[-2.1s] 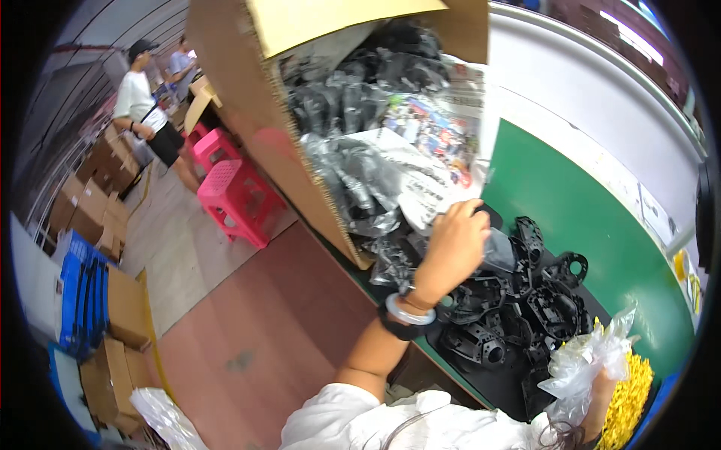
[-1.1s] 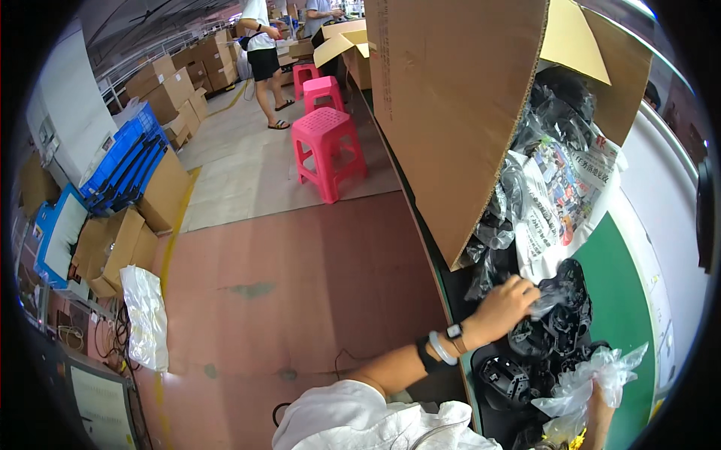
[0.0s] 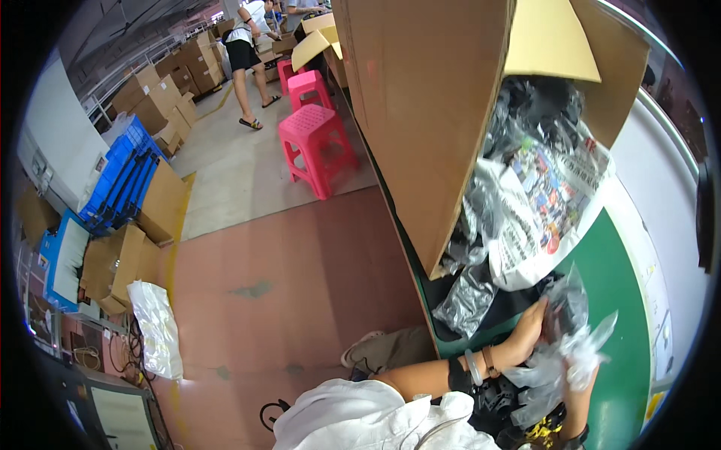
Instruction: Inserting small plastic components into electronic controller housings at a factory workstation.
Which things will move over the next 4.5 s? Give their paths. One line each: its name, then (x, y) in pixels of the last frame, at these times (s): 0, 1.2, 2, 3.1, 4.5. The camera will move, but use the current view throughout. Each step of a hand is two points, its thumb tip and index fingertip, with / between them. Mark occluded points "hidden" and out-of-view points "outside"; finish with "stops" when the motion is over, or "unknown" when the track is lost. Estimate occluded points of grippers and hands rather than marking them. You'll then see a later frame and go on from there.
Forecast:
bunch of crumpled clear plastic wrappers: (563, 366) (197, 169) (178, 121) (165, 105) hidden
large translucent plastic bag: hidden (121, 123) (121, 123) (121, 123) (101, 129)
left hand: (544, 300)/(557, 302) (182, 165)/(176, 148) (175, 120)/(178, 116) (131, 138)/(133, 148) (76, 106)/(73, 104)
right hand: (564, 361)/(568, 357) (204, 187)/(220, 165) (181, 122)/(179, 118) (166, 104)/(166, 104) (129, 132)/(126, 134)

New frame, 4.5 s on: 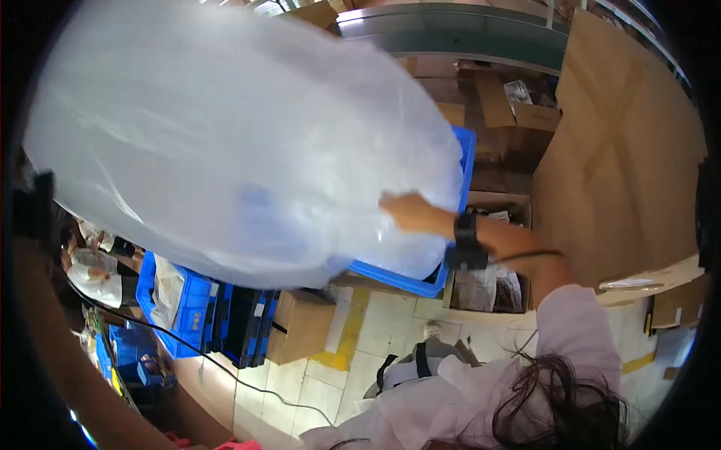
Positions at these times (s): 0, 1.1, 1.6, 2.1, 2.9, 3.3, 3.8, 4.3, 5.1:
bunch of crumpled clear plastic wrappers: hidden hidden hidden hidden (160, 448) (156, 429) (153, 410) (131, 370) hidden
large translucent plastic bag: (248, 146) (160, 447) (152, 422) (178, 395) (133, 434) (142, 420) (123, 403) (115, 377) (111, 369)
right hand: (397, 218)/(385, 209) (101, 415)/(97, 412) (124, 356)/(119, 353) (125, 326)/(120, 321) (157, 446)/(161, 446) (141, 365)/(142, 362) (150, 409)/(154, 409) (131, 371)/(133, 369) (123, 341)/(125, 338)

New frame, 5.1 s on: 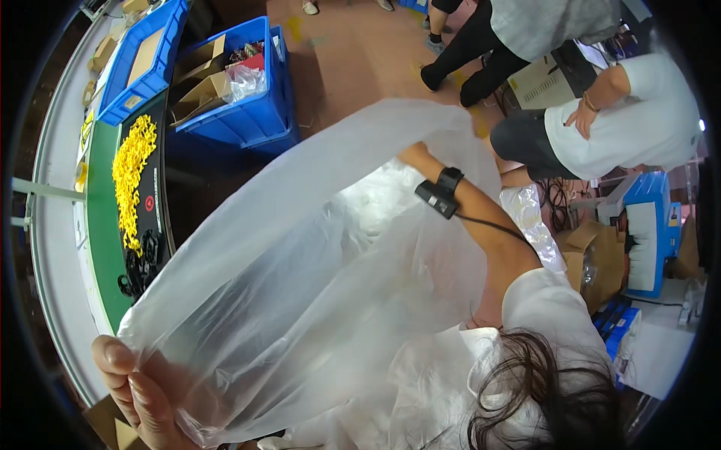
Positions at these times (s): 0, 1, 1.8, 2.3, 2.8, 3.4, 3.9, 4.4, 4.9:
large translucent plastic bag: (327, 276) (259, 133) (261, 182) (304, 163) (183, 131) (216, 97) (222, 104) (268, 112) (311, 116)
left hand: (123, 387)/(107, 335) (120, 166)/(124, 161) (190, 273)/(160, 260) (209, 288)/(191, 282) (181, 150)/(163, 127) (164, 92)/(169, 98) (145, 57)/(149, 59) (164, 59)/(145, 58) (243, 132)/(231, 105)
right hand: (387, 154)/(396, 150) (320, 158)/(328, 150) (288, 132)/(294, 97) (382, 111)/(376, 112) (185, 15)/(177, 25) outside (279, 174)/(279, 146) (277, 162)/(276, 144) (288, 80)/(293, 67)

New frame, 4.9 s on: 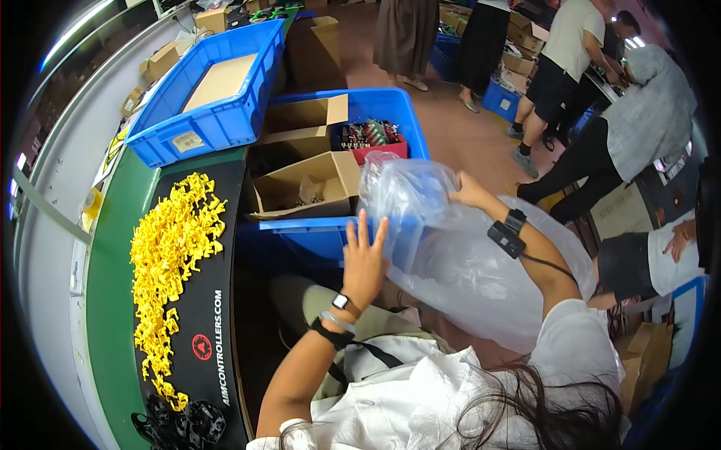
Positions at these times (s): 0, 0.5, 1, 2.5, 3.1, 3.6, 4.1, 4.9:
large translucent plastic bag: (467, 253) (399, 196) (347, 183) (382, 188) (372, 183) (388, 202) (390, 201) (398, 207)
left hand: (386, 263)/(381, 219) (284, 257)/(288, 228) (240, 288)/(239, 280) (284, 235)/(264, 227) (304, 241)/(259, 221) (291, 244)/(263, 213) (294, 248)/(262, 212) (365, 275)/(366, 263)
right hand: (444, 196)/(449, 179) (395, 73)/(377, 55) (339, 65)/(320, 55) (415, 100)/(407, 95) (440, 146)/(421, 133) (472, 246)/(453, 240) (443, 250)/(437, 244) (462, 278)/(461, 284)

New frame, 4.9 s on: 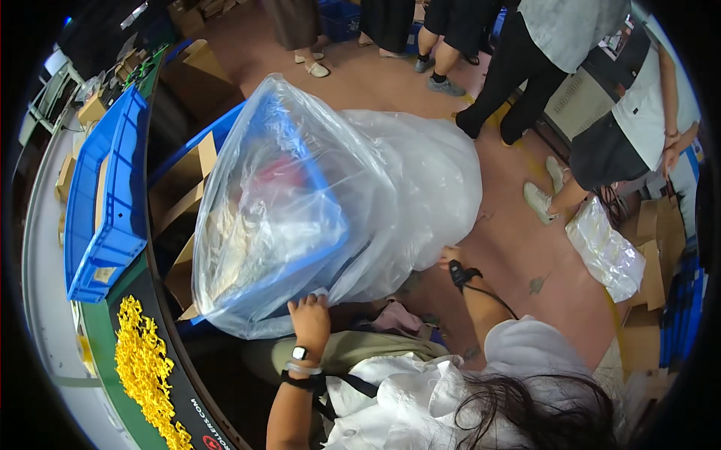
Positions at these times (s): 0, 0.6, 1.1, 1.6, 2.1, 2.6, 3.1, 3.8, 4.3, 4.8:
large translucent plastic bag: (332, 208) (309, 248) (297, 259) outside stops
left hand: (321, 307)/(318, 293) (196, 370)/(190, 360) (244, 357)/(232, 337) (275, 376)/(248, 352) outside outside outside outside outside outside
right hand: (437, 244)/(439, 249) (344, 359)/(346, 356) (339, 263)/(325, 226) (301, 317)/(285, 292) (196, 442)/(186, 435) outside outside outside outside outside

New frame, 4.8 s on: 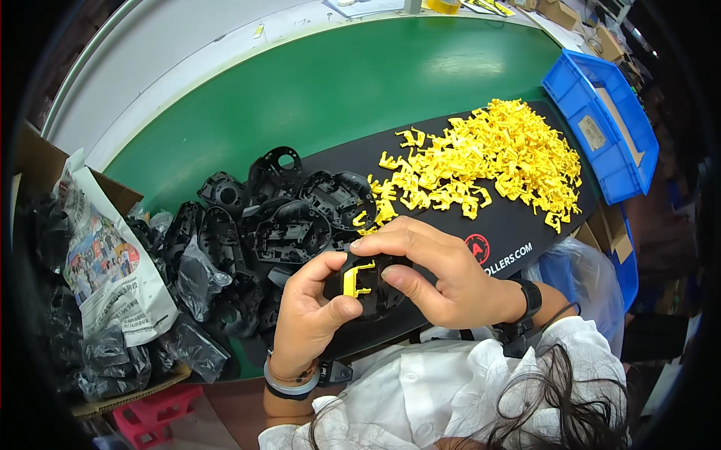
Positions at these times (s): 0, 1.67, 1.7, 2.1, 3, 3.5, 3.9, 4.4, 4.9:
black plastic controller housing: (374, 288) (321, 100) stops
small yellow plastic clip: (355, 280) (333, 81) stops
black plastic controller housing: (293, 232) (294, 224) (294, 224) (258, 237) (353, 308) (342, 305) (357, 189) (309, 95) (309, 95)
small yellow plastic clip: hidden hidden hidden (405, 184) (353, 261) (350, 307) (383, 158) (324, 78) (324, 78)
black plastic controller housing: (299, 320) (299, 320) (299, 320) (299, 320) (299, 320) (299, 320) (299, 320) (299, 320) (291, 291)
left hand: (367, 304)/(359, 259) (307, 257)/(299, 229) (307, 255)/(299, 229) (266, 281)/(259, 233) (334, 290)/(371, 256) (367, 315)/(351, 282) (362, 280)/(312, 214) (310, 352)/(262, 302) (289, 328)/(267, 288)
right hand: (387, 274)/(359, 244) (386, 162)/(377, 153) (385, 159)/(375, 149) (410, 174)/(391, 162) (371, 278)/(336, 286) (370, 302)/(356, 274) (406, 147)/(393, 142) (347, 92)/(345, 77) (390, 144)/(383, 134)

